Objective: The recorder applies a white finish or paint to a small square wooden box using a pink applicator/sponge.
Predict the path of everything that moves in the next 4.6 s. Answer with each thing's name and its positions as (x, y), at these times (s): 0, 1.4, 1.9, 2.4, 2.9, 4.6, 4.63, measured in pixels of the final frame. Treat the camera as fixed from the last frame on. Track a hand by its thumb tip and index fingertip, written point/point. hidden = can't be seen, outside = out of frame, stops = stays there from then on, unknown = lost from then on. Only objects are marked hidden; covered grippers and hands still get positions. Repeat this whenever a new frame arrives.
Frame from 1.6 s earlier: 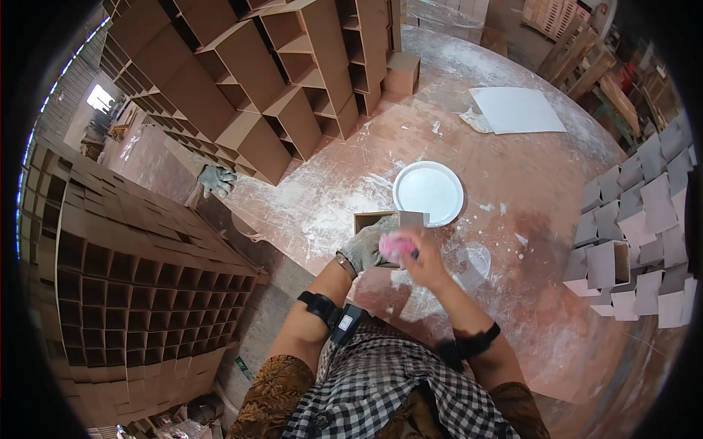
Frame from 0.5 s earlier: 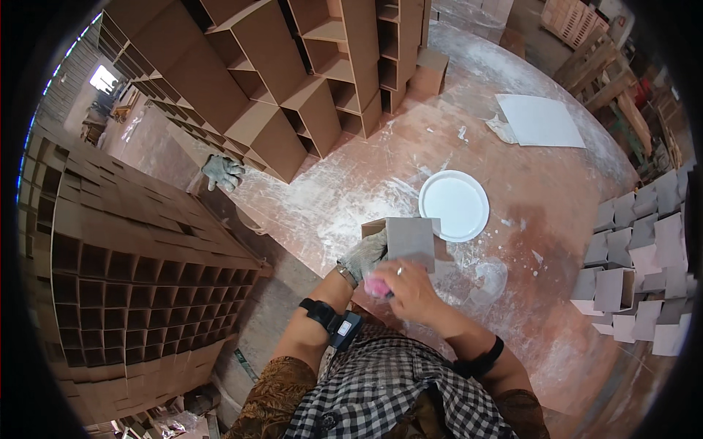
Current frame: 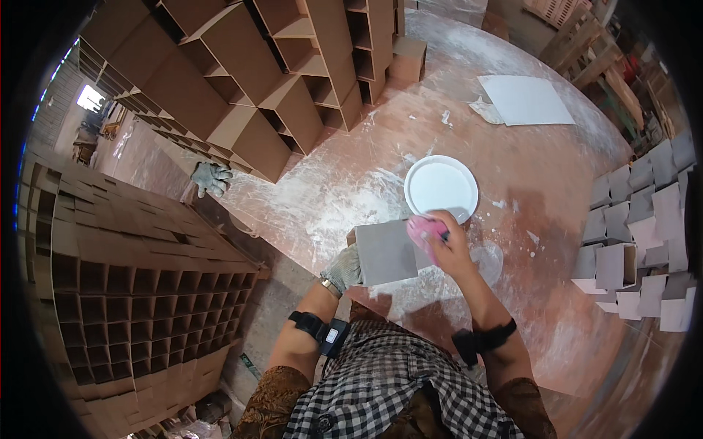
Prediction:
small square wooden box: (384, 251) (390, 244) (381, 252) (385, 266) (388, 256) (406, 265) (407, 265)
pink sponge applicator: (424, 230) (367, 288) (466, 304) (449, 290) (449, 295) (455, 217) (454, 216)
left hand: (377, 263)/(384, 247) (384, 262)/(389, 245) (382, 262)/(387, 251) (372, 276)/(378, 255) (377, 263)/(384, 249) (406, 269)/(407, 260) (407, 269)/(407, 260)
right hand: (421, 236)/(425, 216) (382, 289)/(362, 279) (480, 290)/(477, 274) (465, 272)/(453, 266) (462, 276)/(443, 274) (452, 204)/(459, 202) (452, 203)/(458, 201)

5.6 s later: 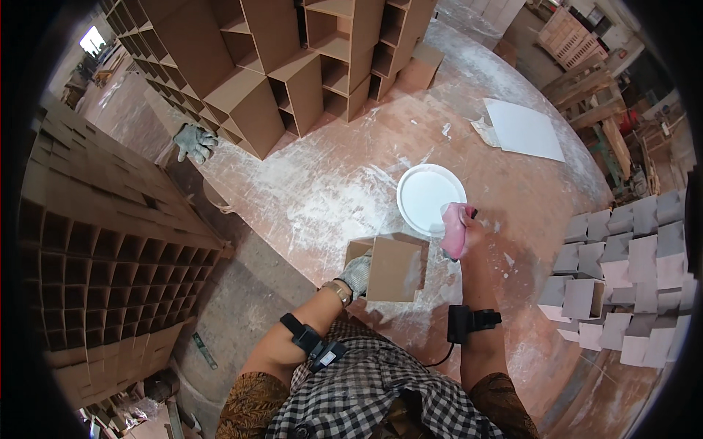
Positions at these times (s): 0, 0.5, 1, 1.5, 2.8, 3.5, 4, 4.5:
pink sponge applicator: (455, 229) (454, 268) (405, 288) (392, 305) (403, 283) (390, 297) (393, 281) (395, 267)
right hand: (460, 211)/(454, 207) (453, 256)/(453, 250) (419, 294)/(405, 277) (408, 305)/(393, 288) (412, 285)/(406, 265) (406, 291)/(389, 275) (397, 282)/(390, 267) (402, 271)/(393, 254)

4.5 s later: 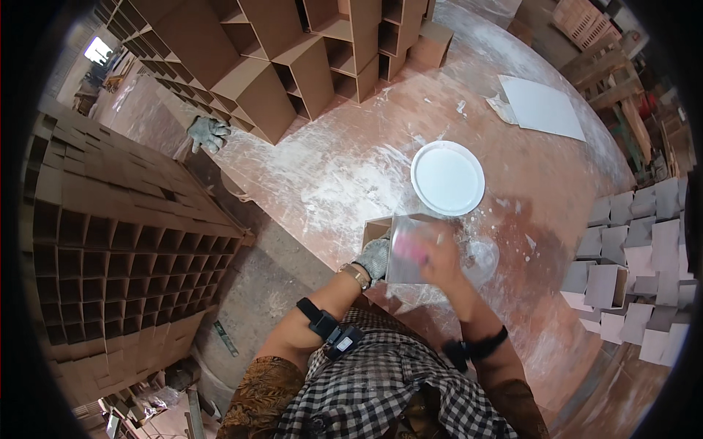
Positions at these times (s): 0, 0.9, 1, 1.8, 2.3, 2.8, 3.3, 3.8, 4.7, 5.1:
small square wooden box: (402, 249) (399, 251) (399, 251) (398, 251) (403, 251) (407, 252) (431, 254) (440, 256) (423, 246) (398, 247)
pink sponge applicator: (410, 247) (436, 220) (437, 213) (411, 228) (409, 199) (421, 206) (459, 275) (466, 297) (479, 315) (459, 300)
left hand: (405, 260)/(408, 245) (399, 263)/(402, 248) (400, 263)/(402, 248) (404, 262)/(408, 245) (410, 255)/(412, 239) (417, 254)/(415, 240) (437, 255)/(432, 240) (444, 259)/(440, 253) (434, 255)/(426, 240) (390, 263)/(393, 248)
right hand: (417, 251)/(407, 233) (430, 246)/(429, 230) (433, 234)/(433, 217) (415, 239)/(408, 221) (415, 213)/(411, 190) (429, 226)/(424, 201) (471, 283)/(459, 264) (473, 301)/(466, 285) (485, 303)/(486, 291) (480, 280)/(465, 274)

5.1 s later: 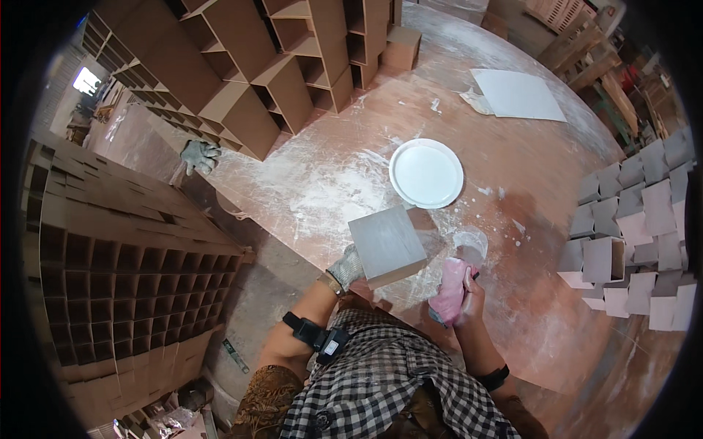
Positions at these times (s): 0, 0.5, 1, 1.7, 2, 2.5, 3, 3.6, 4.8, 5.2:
small square wooden box: (388, 246) hidden hidden (376, 249) (375, 244) (369, 241) (381, 240) stops
pink sponge applicator: (451, 290) (426, 229) (391, 289) (449, 280) (438, 267) (435, 277) (439, 186) (441, 217) (384, 230) (389, 242)
right hand: (469, 268)/(455, 264) (428, 231)/(428, 212) (406, 291)/(390, 275) (467, 262)/(456, 251) (454, 252)/(439, 247) (444, 253)/(436, 246) (442, 184)/(450, 183) (444, 221)/(442, 209) (395, 241)/(388, 222) (400, 251)/(394, 229)

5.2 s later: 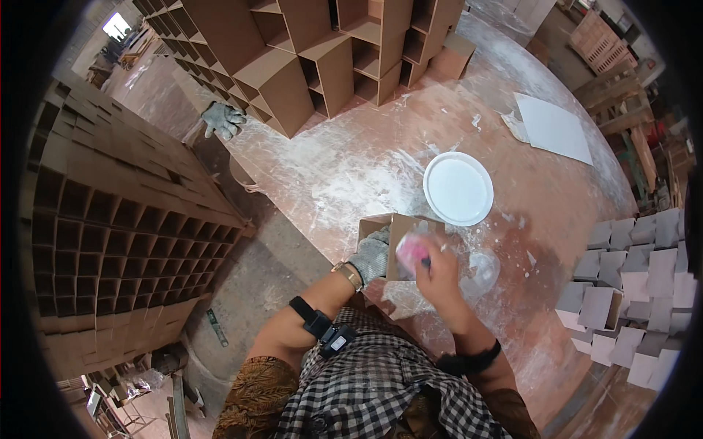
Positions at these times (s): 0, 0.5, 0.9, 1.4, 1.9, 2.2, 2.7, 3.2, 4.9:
pink sponge applicator: (413, 252) (423, 276) (419, 262) (419, 215) (419, 226) (425, 229) (440, 227) (436, 227) (410, 213)
left hand: (402, 259)/(403, 235) (410, 256)/(411, 233) (410, 256)/(410, 236) (413, 253)/(412, 234) (411, 257)/(411, 238) (409, 261)/(409, 239) (402, 263)/(402, 239) (389, 263)/(394, 247) (409, 257)/(411, 238)
right hand: (422, 263)/(420, 241) (428, 265)/(431, 254) (423, 256)/(426, 242) (420, 224)/(423, 208) (424, 237)/(423, 217) (429, 238)/(426, 220) (443, 239)/(444, 221) (442, 244)/(440, 221) (417, 227)/(410, 205)

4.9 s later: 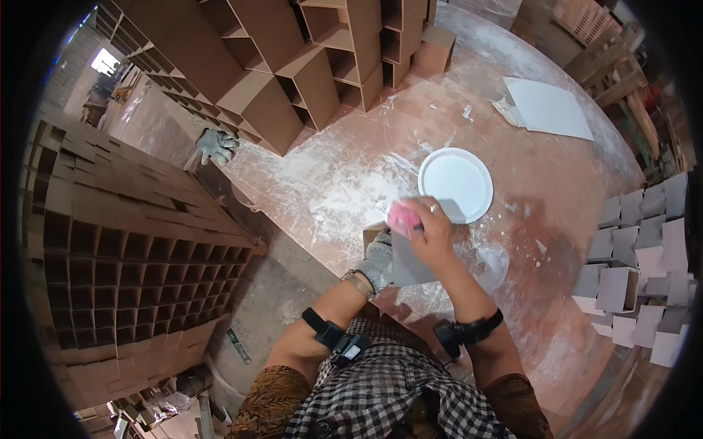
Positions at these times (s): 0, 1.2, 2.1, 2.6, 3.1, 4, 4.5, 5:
small square wooden box: (402, 254) (414, 250) (422, 249) (424, 250) (420, 245) (384, 258) (393, 261) (394, 259)
pink sponge applicator: (403, 218) (421, 219) (426, 269) (440, 273) (476, 309) (457, 286) (412, 243) (427, 268)
left hand: (413, 261)/(412, 241) (426, 253)/(422, 237) (432, 253)/(430, 242) (436, 250)/(432, 237) (424, 254)/(419, 236) (369, 275)/(372, 256) (392, 267)/(396, 245) (392, 265)/(395, 243)
right hand: (413, 231)/(402, 210) (440, 227)/(424, 204) (441, 263)/(429, 262) (452, 274)/(442, 267) (476, 308)/(474, 297) (458, 275)/(458, 263) (421, 251)/(414, 231) (425, 274)/(425, 255)

